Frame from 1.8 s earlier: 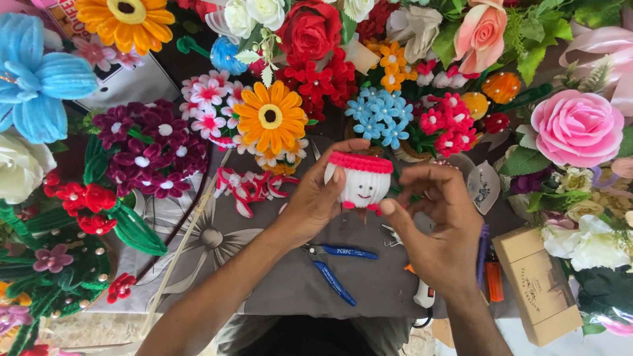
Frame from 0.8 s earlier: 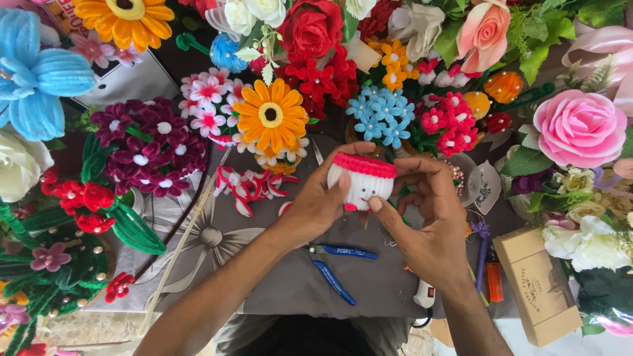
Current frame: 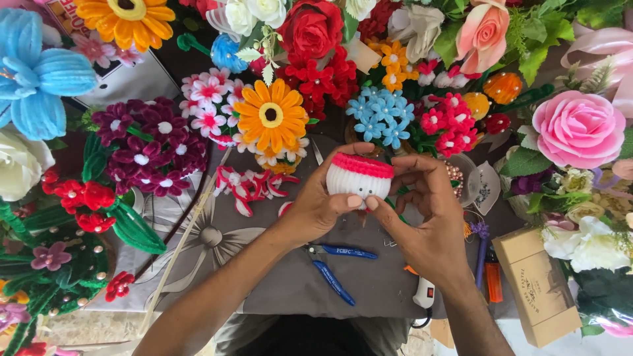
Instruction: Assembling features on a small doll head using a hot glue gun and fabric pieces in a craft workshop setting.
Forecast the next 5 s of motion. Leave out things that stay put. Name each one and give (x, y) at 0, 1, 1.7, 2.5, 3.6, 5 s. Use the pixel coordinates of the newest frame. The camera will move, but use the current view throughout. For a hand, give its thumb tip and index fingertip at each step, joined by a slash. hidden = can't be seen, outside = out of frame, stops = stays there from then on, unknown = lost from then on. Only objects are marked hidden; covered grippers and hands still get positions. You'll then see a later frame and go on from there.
white doll head pot with red rim: (360, 179) (360, 178) (360, 179) (360, 181) (359, 181) (362, 200)
left hand: (361, 197)/(370, 150) (360, 194)/(370, 150) (359, 196)/(373, 150) (351, 176)/(370, 152) (351, 177)/(369, 153) (361, 200)/(385, 171)
right hand: (373, 201)/(394, 166) (378, 198)/(395, 164) (377, 198)/(395, 166) (375, 203)/(392, 167) (383, 201)/(396, 165) (370, 212)/(370, 190)

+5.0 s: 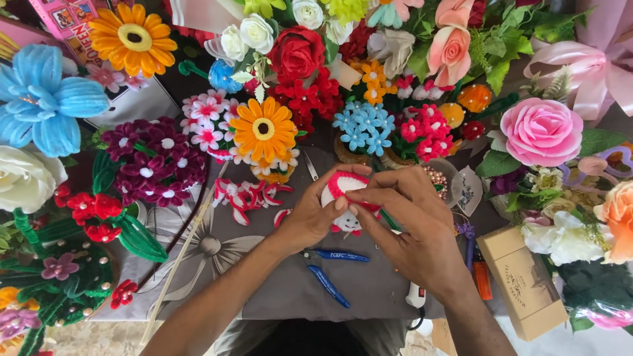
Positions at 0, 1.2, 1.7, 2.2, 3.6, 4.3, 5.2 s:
white doll head pot with red rim: (346, 200) (363, 221) (348, 201) (349, 197) (302, 227) (309, 225) (330, 228)
left hand: (345, 199)/(368, 174) (361, 235)/(380, 180) (330, 184)/(367, 170) (326, 175)/(365, 175) (317, 247)/(308, 200) (323, 252)/(312, 200) (333, 263)/(318, 192)
right hand: (354, 210)/(352, 190) (388, 182)/(388, 184) (442, 294)/(440, 316) outside (383, 216)/(381, 211) (378, 222)/(378, 218) (350, 266)/(346, 192)

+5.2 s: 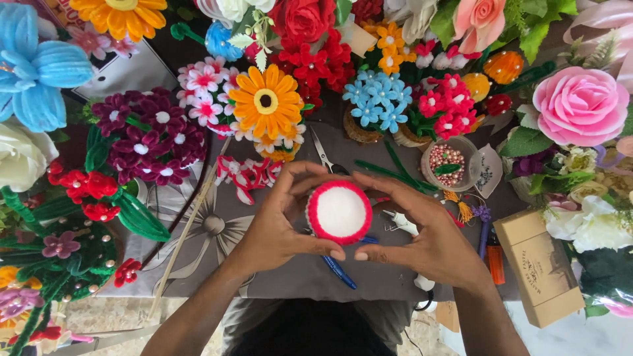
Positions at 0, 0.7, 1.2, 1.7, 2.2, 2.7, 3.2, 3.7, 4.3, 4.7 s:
left hand: (340, 250)/(325, 172) (315, 192)/(337, 173) (323, 188)/(350, 171) (331, 189)/(355, 180) (334, 190)/(356, 182) (329, 187)/(358, 180) (336, 195)/(355, 182) (332, 183)/(361, 177) (340, 189)/(356, 177) (339, 191)/(355, 180)
right hand: (358, 253)/(356, 174) (352, 251)/(362, 184) (347, 244)/(359, 179) (358, 206)/(353, 184) (358, 205)/(354, 183) (360, 207)/(358, 183) (357, 206)/(353, 185) (355, 205)/(355, 183) (351, 205)/(350, 185) (349, 206)/(347, 185)

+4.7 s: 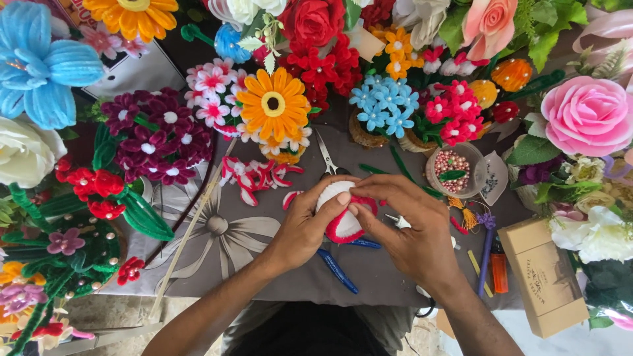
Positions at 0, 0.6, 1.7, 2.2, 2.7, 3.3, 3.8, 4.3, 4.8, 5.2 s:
white doll head pot with red rim: (344, 212) (337, 214) (334, 226) (334, 231) (310, 245) (290, 225) (314, 213) (321, 206) (338, 200) (340, 198)
white hot glue gun: (403, 222) (403, 222) (403, 222) (403, 222) (403, 222) (403, 222) (444, 248) (456, 258) (487, 266) (507, 258)
left hand: (345, 195)/(361, 184) (331, 192)/(354, 186) (319, 195)/(337, 197) (321, 198)/(336, 204) (292, 216)/(311, 217) (277, 198)/(317, 209) (299, 187)/(330, 200) (304, 174)/(339, 196) (312, 162)/(358, 192) (315, 163)/(357, 187)
right hand: (355, 210)/(353, 190) (357, 219)/(358, 185) (325, 270)/(344, 193) (321, 276)/(341, 200) (305, 288)/(321, 212) (425, 275)/(439, 252) (416, 271)/(434, 273) (433, 280)/(441, 276) (454, 286)/(444, 271) (453, 267)/(453, 236)

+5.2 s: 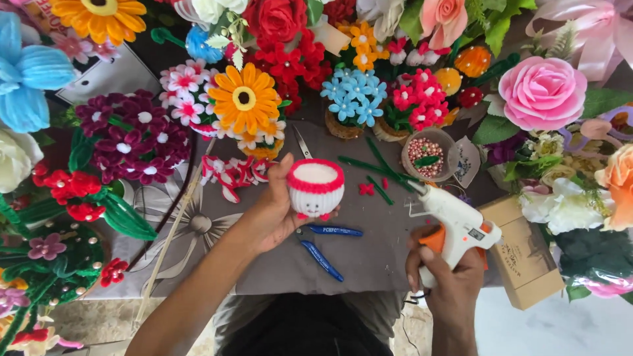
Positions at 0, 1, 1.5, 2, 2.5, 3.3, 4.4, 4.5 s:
white doll head pot with red rim: (315, 189) (289, 204) (321, 201) (307, 179) stops
white hot glue gun: (457, 222) (425, 188) (434, 194) (445, 199) (452, 201) (460, 197) (456, 168) (457, 168)
small red pipe-cleaner bow: (367, 189) (367, 189) (367, 189) (367, 189) (377, 193) (395, 201) (395, 191) (396, 190)
left hand: (288, 156)/(334, 179) (303, 224)/(287, 190) (327, 225)/(309, 184) (337, 202)/(351, 204) (346, 200)/(355, 206) (396, 203)/(392, 206) (387, 196)/(392, 194) (386, 196)/(392, 193)
right hand: (425, 246)/(424, 217) (391, 209)/(399, 206) (400, 216)/(399, 222) (413, 219)/(409, 221) (417, 222)/(413, 226) (416, 217)/(417, 212) (406, 196)/(405, 197) (406, 195)/(406, 193)

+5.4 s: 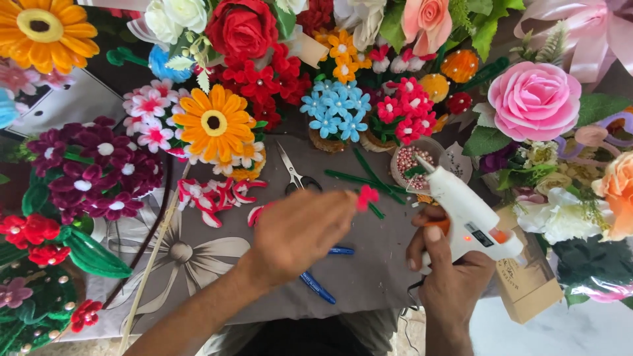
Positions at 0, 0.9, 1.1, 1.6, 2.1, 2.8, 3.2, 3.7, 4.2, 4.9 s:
white hot glue gun: (465, 215) (445, 205) (446, 202) (442, 201) (447, 213) (408, 235) (407, 233) (406, 232) stops
small red pipe-cleaner bow: (367, 197) (385, 223) (383, 215) (381, 214) (360, 191) (345, 178) stops
left hand: (357, 220)/(348, 217) (368, 244)/(373, 228) (374, 228)/(379, 212) (372, 220)/(379, 213) (348, 198)/(354, 194) (336, 189)/(340, 183) stops
right hand: (433, 222)/(423, 216) (396, 222)/(406, 216) (400, 215)/(408, 209) (396, 213)/(403, 208) (437, 224)/(432, 190) (394, 246)/(393, 238) (394, 243)/(396, 236) (391, 243)/(399, 234) (392, 243)/(402, 234) (389, 243)/(400, 229)

